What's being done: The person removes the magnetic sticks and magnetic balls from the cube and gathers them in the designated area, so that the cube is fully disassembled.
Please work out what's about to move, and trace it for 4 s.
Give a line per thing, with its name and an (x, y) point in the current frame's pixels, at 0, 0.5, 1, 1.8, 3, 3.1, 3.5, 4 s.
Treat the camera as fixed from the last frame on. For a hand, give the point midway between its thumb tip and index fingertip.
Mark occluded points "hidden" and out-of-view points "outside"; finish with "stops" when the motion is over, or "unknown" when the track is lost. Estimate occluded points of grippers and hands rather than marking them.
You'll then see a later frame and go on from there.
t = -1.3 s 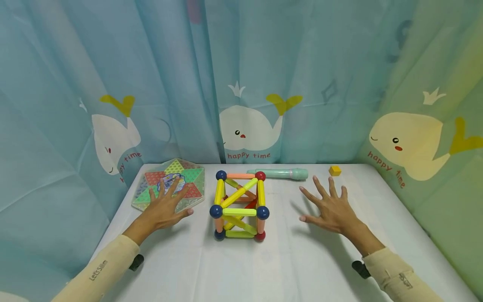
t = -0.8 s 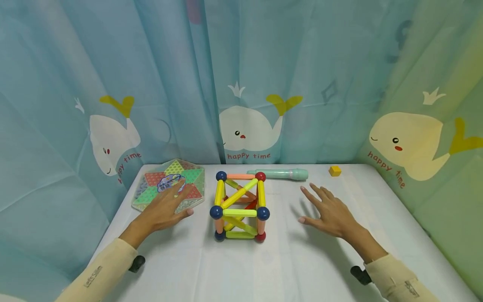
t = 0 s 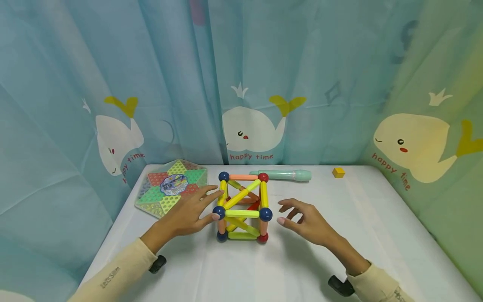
right hand: (286, 212) (280, 215) (277, 215) (271, 217) stops

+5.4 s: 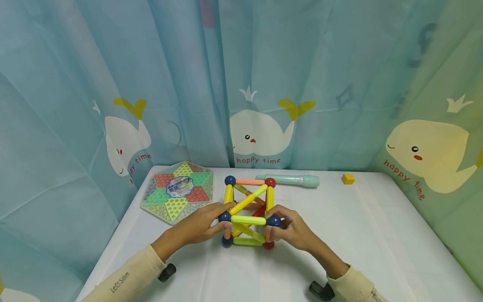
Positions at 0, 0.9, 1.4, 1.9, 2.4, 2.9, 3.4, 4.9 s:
dark blue magnetic ball: (274, 221) (287, 221) (290, 224) (298, 224) (317, 219) (324, 219) (320, 225) (302, 237)
salmon pink magnetic stick: (269, 234) (272, 232) (274, 231) (281, 235) (301, 231) (314, 237) (293, 242) (294, 246)
right hand: (278, 226) (282, 224) (284, 228) (295, 226) (313, 223) (320, 224) (315, 231) (300, 247)

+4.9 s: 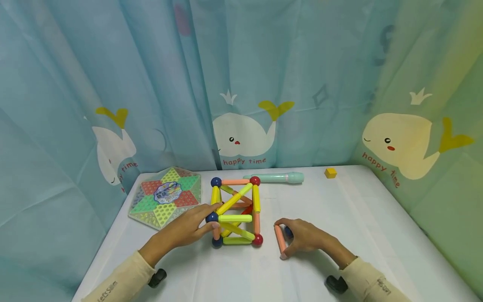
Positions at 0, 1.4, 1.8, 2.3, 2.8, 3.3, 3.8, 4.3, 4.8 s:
dark blue magnetic ball: (288, 232) (309, 195) (303, 192) stops
salmon pink magnetic stick: (281, 240) (289, 235) stops
right hand: (288, 241) (315, 197) (310, 193) (310, 192) (308, 192) (309, 194) (311, 193) (303, 187) (262, 216)

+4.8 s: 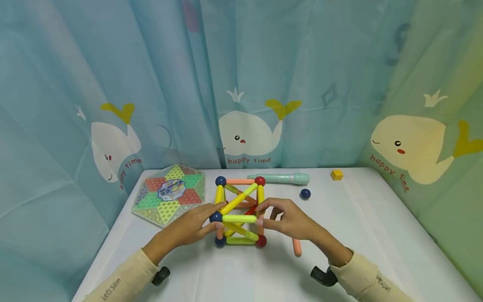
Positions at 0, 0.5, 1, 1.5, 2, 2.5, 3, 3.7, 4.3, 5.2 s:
light green magnetic stick: (239, 218) (239, 221) (241, 219) (279, 218) (313, 231) (302, 240) stops
right hand: (267, 218) (246, 225) (247, 224) (284, 222) (320, 227) (311, 233) (308, 241) (305, 240) (305, 238) (269, 192)

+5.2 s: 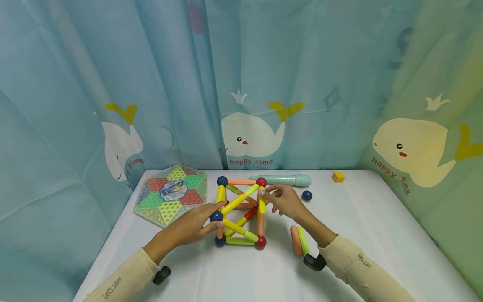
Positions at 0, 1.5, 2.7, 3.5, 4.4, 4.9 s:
yellow magnetic stick: (262, 200) (280, 198) (317, 242) (310, 241) stops
right hand: (271, 193) (282, 190) (319, 236) (315, 240) (310, 240) (310, 241)

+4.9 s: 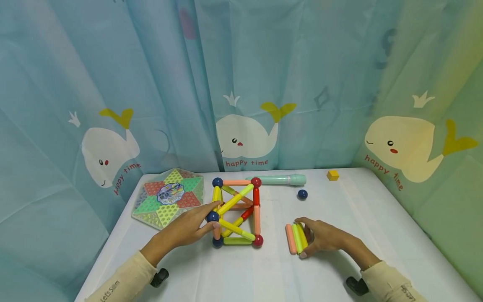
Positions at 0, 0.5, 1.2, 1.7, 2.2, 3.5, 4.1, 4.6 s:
right hand: (306, 239) (306, 239) (306, 239) (310, 233) (290, 216) (241, 201) stops

